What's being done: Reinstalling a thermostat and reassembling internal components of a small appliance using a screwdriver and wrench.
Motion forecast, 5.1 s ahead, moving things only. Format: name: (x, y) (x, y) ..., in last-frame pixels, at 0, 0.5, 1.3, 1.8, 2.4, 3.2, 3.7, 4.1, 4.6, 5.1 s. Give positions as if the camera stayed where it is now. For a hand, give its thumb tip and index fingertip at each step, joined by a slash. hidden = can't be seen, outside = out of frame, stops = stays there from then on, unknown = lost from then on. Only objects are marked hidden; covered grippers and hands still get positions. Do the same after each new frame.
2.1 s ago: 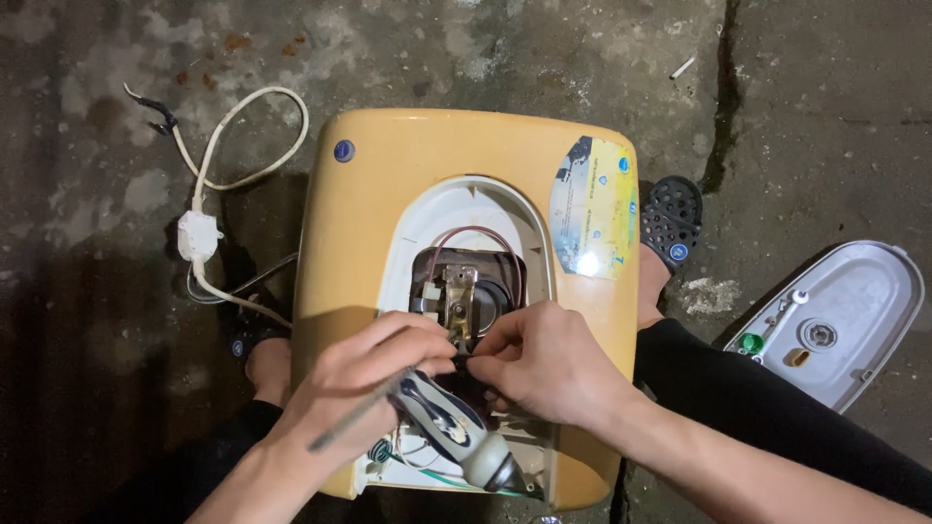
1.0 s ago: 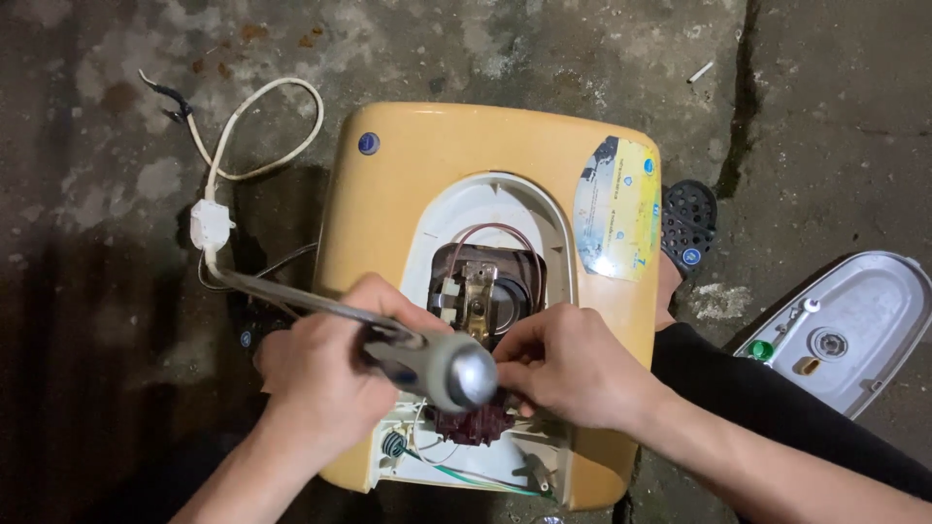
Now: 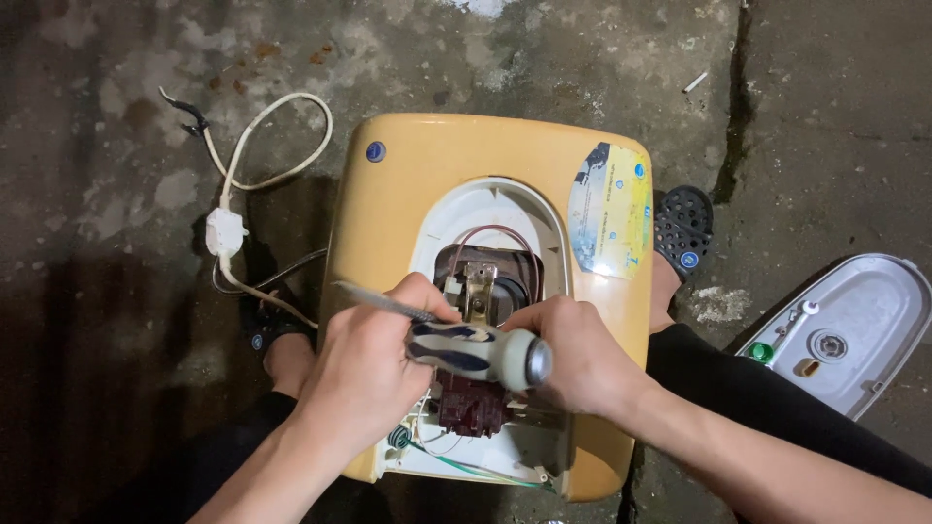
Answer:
grey and blue handled screwdriver: (463, 351) (510, 309) (519, 336) (511, 333) (378, 185) (349, 366) (426, 423) (425, 384) (394, 373) (312, 242)
thin metal wrench: (386, 303) (437, 253) (474, 286) (464, 280) (347, 168) (409, 285) (537, 276) (507, 247) (467, 228) hidden
small dark metal bracket: hidden hidden hidden hidden (537, 288) (556, 472) (563, 458) (535, 447) (554, 497) (472, 343)
left hand: (428, 346)/(442, 324) (450, 304)/(465, 283) (451, 333)/(480, 316) (444, 327)/(480, 308) (408, 251)/(404, 221) (472, 498)/(517, 432) outside/(532, 457) (501, 508)/(507, 443) (474, 503)/(487, 461) (405, 299)/(413, 299)
right hand: (524, 381)/(508, 349) (522, 339)/(510, 332) (507, 351)/(518, 357) (509, 353)/(511, 352) (576, 312)/(561, 315) (610, 510)/(596, 518) (622, 459)/(579, 371) (569, 470)/(551, 423) (592, 492)/(577, 463) (498, 354)/(490, 336)

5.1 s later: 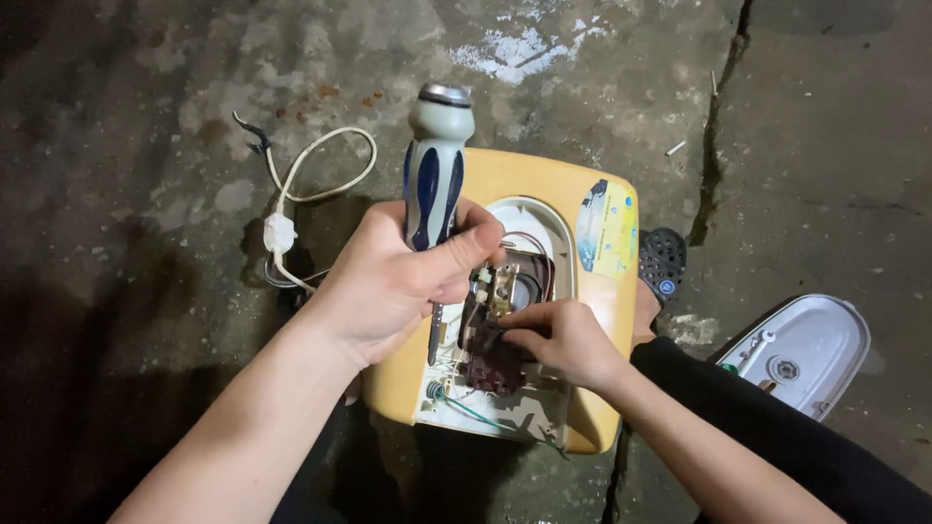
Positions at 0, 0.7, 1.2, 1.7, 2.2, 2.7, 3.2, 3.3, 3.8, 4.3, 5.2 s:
grey and blue handled screwdriver: (434, 196) (507, 272) (500, 277) (516, 296) (519, 295) (524, 292) (509, 287) (510, 288) (510, 288) (502, 289) (498, 283)
left hand: (490, 239)/(491, 243) (493, 301)/(485, 290) (482, 303)/(471, 298) (487, 317)/(482, 307) (493, 319)/(479, 299) (488, 313)/(479, 298) (492, 314)/(475, 288) (488, 313)/(473, 293) (486, 317)/(471, 297) (484, 315)/(464, 287) (488, 313)/(463, 286)
right hand: (514, 340)/(507, 326) (521, 365)/(507, 336) (535, 363)/(507, 335) (527, 345)/(503, 341) (524, 338)/(503, 335) (520, 338)/(502, 331) (507, 337)/(502, 328) (508, 335)/(501, 327) (514, 340)/(504, 327) (512, 341)/(501, 328) (512, 354)/(512, 327)

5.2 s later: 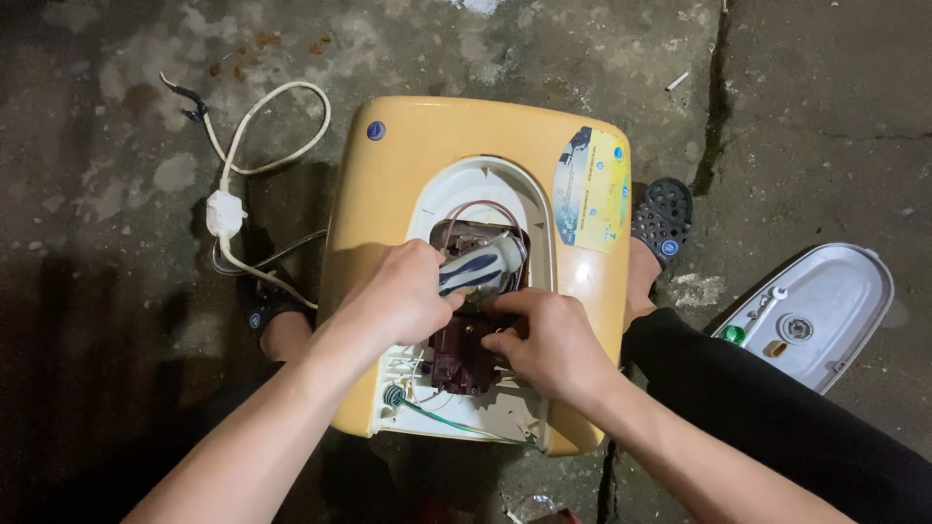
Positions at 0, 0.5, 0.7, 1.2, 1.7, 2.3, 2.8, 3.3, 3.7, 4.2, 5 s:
grey and blue handled screwdriver: (472, 268) (472, 269) (474, 272) (461, 271) (466, 267) (466, 270) (472, 222) (480, 241) (472, 257) (474, 257) (482, 266)
small dark metal bracket: (481, 314) (477, 312) (475, 311) (471, 308) (470, 309) (479, 300) (506, 253) (479, 293) (480, 299) stops
left hand: (460, 305)/(434, 273) (446, 302)/(444, 286) (443, 298)/(449, 282) (446, 308)/(434, 282) (444, 310)/(437, 274) (449, 311)/(439, 269) (478, 264)/(463, 248) (480, 276)/(463, 255) (464, 295)/(438, 261) (460, 297)/(445, 267) (453, 298)/(448, 281)
right hand: (492, 347)/(492, 314) (479, 313)/(481, 314) (480, 317)/(479, 326) (487, 321)/(485, 329) (485, 325)/(485, 325) (485, 318)/(501, 312) (519, 264)/(512, 260) (493, 299)/(504, 280) (485, 317)/(490, 305) (486, 323)/(483, 308) (487, 325)/(484, 311)

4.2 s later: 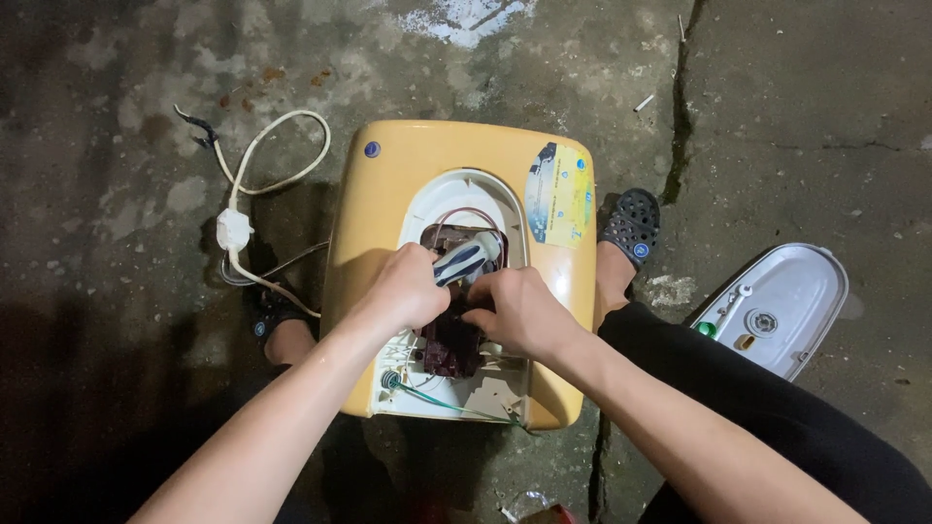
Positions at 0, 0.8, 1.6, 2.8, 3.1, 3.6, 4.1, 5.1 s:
left hand: (448, 296)/(436, 271) (443, 298)/(438, 283) (433, 297)/(444, 288) (441, 297)/(458, 272) (440, 298)/(454, 272) (445, 305)/(457, 278) (441, 305)/(454, 279) (431, 310)/(432, 289)
right hand: (472, 319)/(470, 306) (473, 321)/(471, 309) (480, 313)/(473, 330) (476, 315)/(469, 309) stops

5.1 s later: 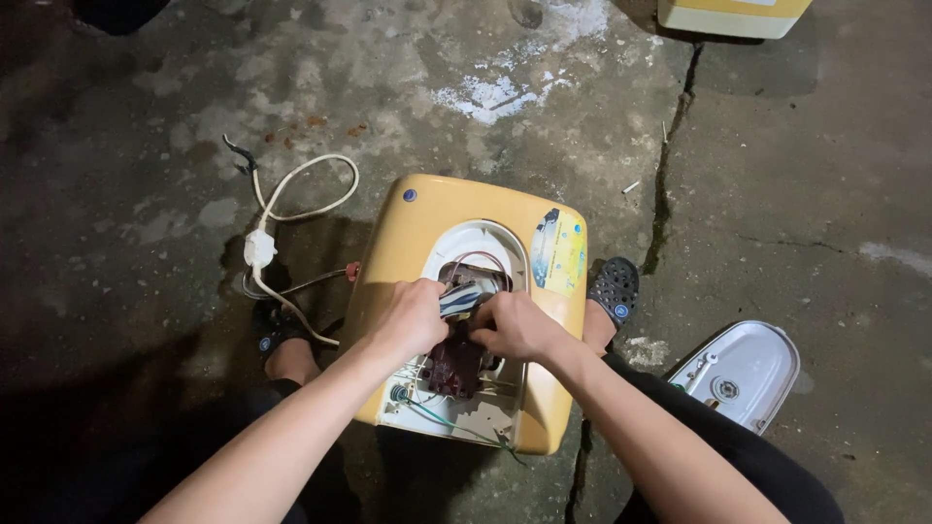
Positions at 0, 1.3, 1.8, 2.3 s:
right hand: (477, 338)/(478, 337) (479, 323)/(465, 328) (468, 327)/(468, 325) (467, 323)/(468, 312)

